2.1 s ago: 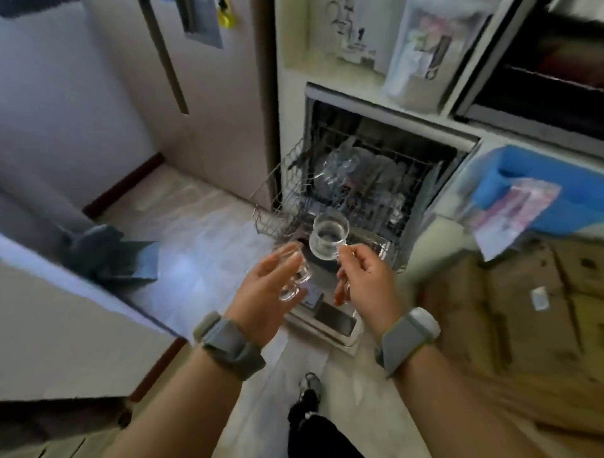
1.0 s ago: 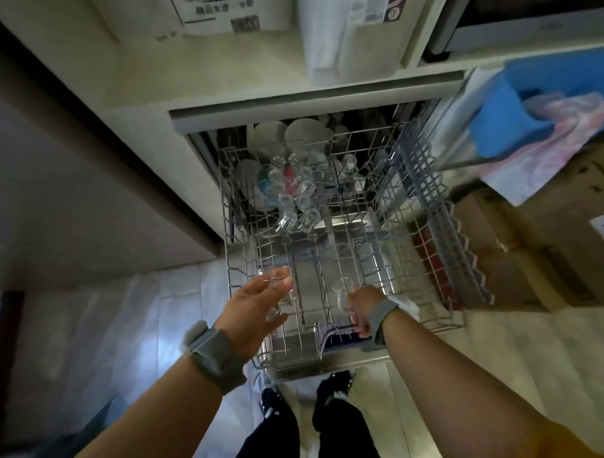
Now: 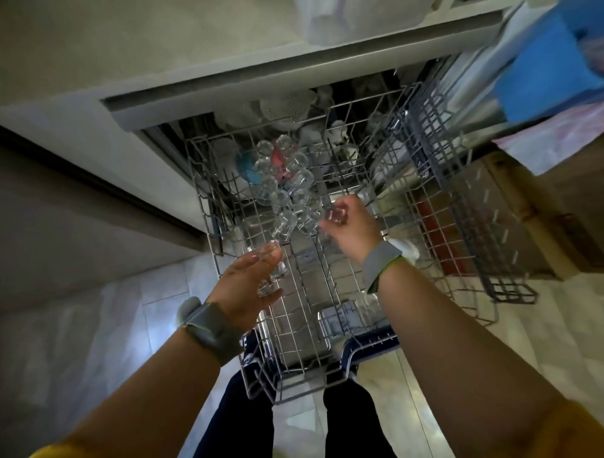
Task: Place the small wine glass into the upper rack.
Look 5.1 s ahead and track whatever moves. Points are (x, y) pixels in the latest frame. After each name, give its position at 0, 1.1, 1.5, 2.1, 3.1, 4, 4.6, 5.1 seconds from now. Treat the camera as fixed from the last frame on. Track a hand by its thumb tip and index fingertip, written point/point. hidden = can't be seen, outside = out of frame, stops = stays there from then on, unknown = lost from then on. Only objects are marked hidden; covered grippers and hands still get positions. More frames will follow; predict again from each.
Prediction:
small wine glass: (326, 216) (310, 225) stops
small wine glass: (272, 260) (283, 266) (297, 238) (289, 233) stops
small wine glass: (276, 272) (271, 285) (272, 278) (253, 291) (310, 270) (324, 244) stops
small wine glass: (265, 286) (273, 295) (274, 290) (257, 300) (292, 287) (269, 265) (291, 252) (292, 254)
left hand: (283, 251)/(284, 243) (281, 256)/(291, 258) (279, 243)/(288, 250) (273, 274)/(273, 258) (304, 273)/(313, 245) (279, 270)/(274, 260) (298, 256)/(296, 245) (307, 264)/(290, 244)
right hand: (327, 223)/(336, 211) (287, 247)/(291, 251) (289, 244)/(293, 235) (296, 238)/(290, 222) (303, 275)/(301, 264) (318, 248)/(322, 236) (344, 258)/(344, 251) (347, 264)/(345, 260)

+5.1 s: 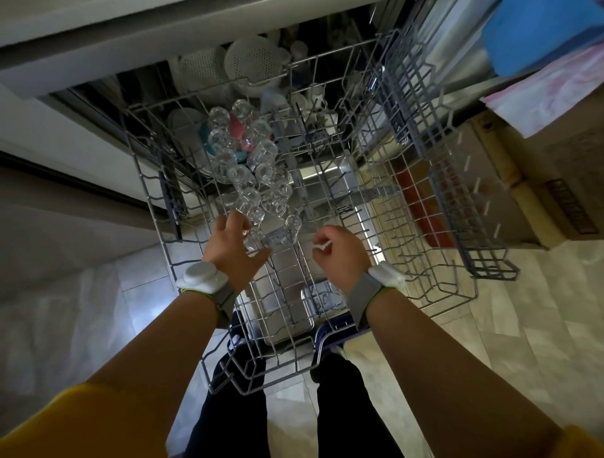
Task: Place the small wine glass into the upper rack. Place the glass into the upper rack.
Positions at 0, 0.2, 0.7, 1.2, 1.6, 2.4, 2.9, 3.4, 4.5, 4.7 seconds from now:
small glass pitcher with handle: hidden hidden (340, 283) (343, 266) (316, 245) (316, 242) (301, 251) (297, 258) (308, 258) (321, 275)
left hand: (270, 248)/(249, 227) (262, 256)/(246, 240) (266, 261)/(255, 253) (277, 262)/(266, 253) (273, 254)/(270, 253) (272, 256)/(262, 247) (271, 255)/(264, 244) (265, 259)/(264, 244) (256, 279)/(248, 260) (296, 321)/(293, 301)
right hand: (315, 245)/(314, 241) (333, 254)/(335, 247) (342, 291)/(339, 250) (326, 274)/(348, 253) (334, 225)/(335, 251) (327, 251)/(326, 257) (319, 251)/(325, 251) (317, 260)/(312, 270) (305, 267)/(312, 248) (348, 292)/(348, 273)

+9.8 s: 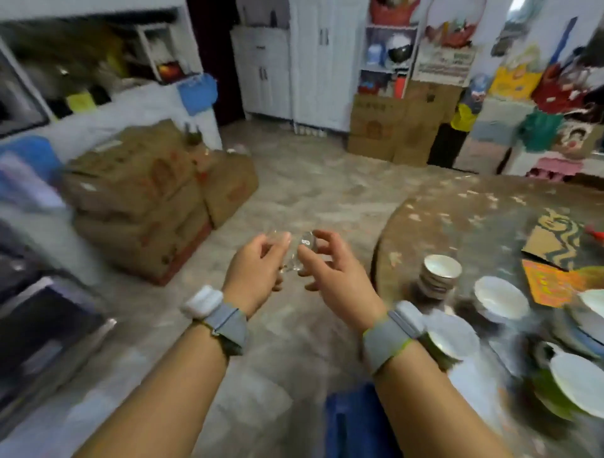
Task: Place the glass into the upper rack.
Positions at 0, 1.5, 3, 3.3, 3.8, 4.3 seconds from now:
clear glass: (293, 249) outside outside outside outside outside
left hand: (309, 232)/(303, 252) outside outside stops
right hand: (314, 246)/(324, 231) outside outside outside outside outside

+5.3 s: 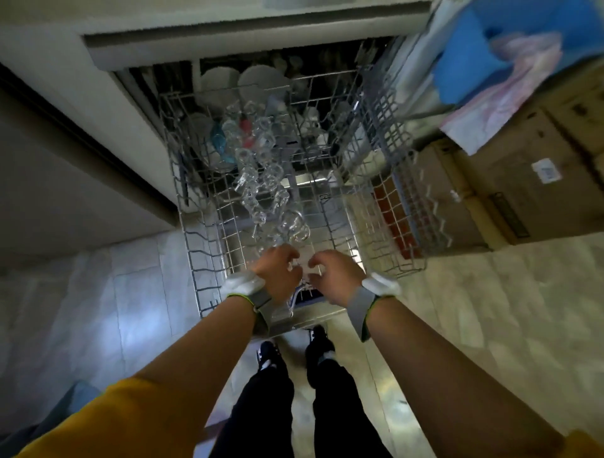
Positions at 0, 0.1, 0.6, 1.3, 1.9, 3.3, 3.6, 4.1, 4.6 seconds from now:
left hand: (296, 265)/(294, 249) (331, 270)/(330, 260) outside unknown
right hand: (307, 272)/(306, 262) (339, 279)/(339, 271) outside unknown

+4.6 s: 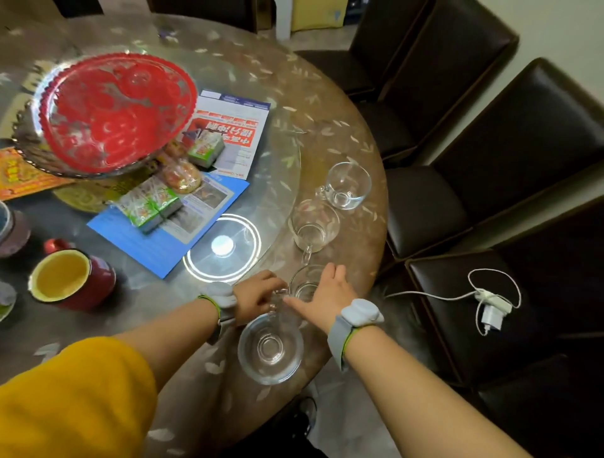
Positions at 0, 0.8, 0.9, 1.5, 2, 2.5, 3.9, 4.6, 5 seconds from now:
wide clear glass cup: (270, 348) (306, 320) (310, 315) (322, 297) (194, 418) outside hidden hidden hidden
glass mug with colored pattern: (308, 286) (341, 274) (344, 270) (330, 234) (182, 334) outside hidden hidden hidden
patterned glass mug: (313, 225) (314, 227) (314, 226) (281, 236) (124, 366) hidden hidden hidden hidden
clear glass mug: (346, 186) (348, 186) (342, 187) (272, 210) (172, 242) hidden hidden hidden hidden
left hand: (275, 302)/(284, 284) (318, 273)/(311, 275) (321, 268)/(314, 271) (305, 245)/(305, 247) (152, 367)/(154, 375) outside unknown
right hand: (283, 295)/(326, 267) (353, 207)/(365, 174) (347, 204)/(346, 160) (324, 182)/(318, 182) (116, 215)/(129, 210) unknown

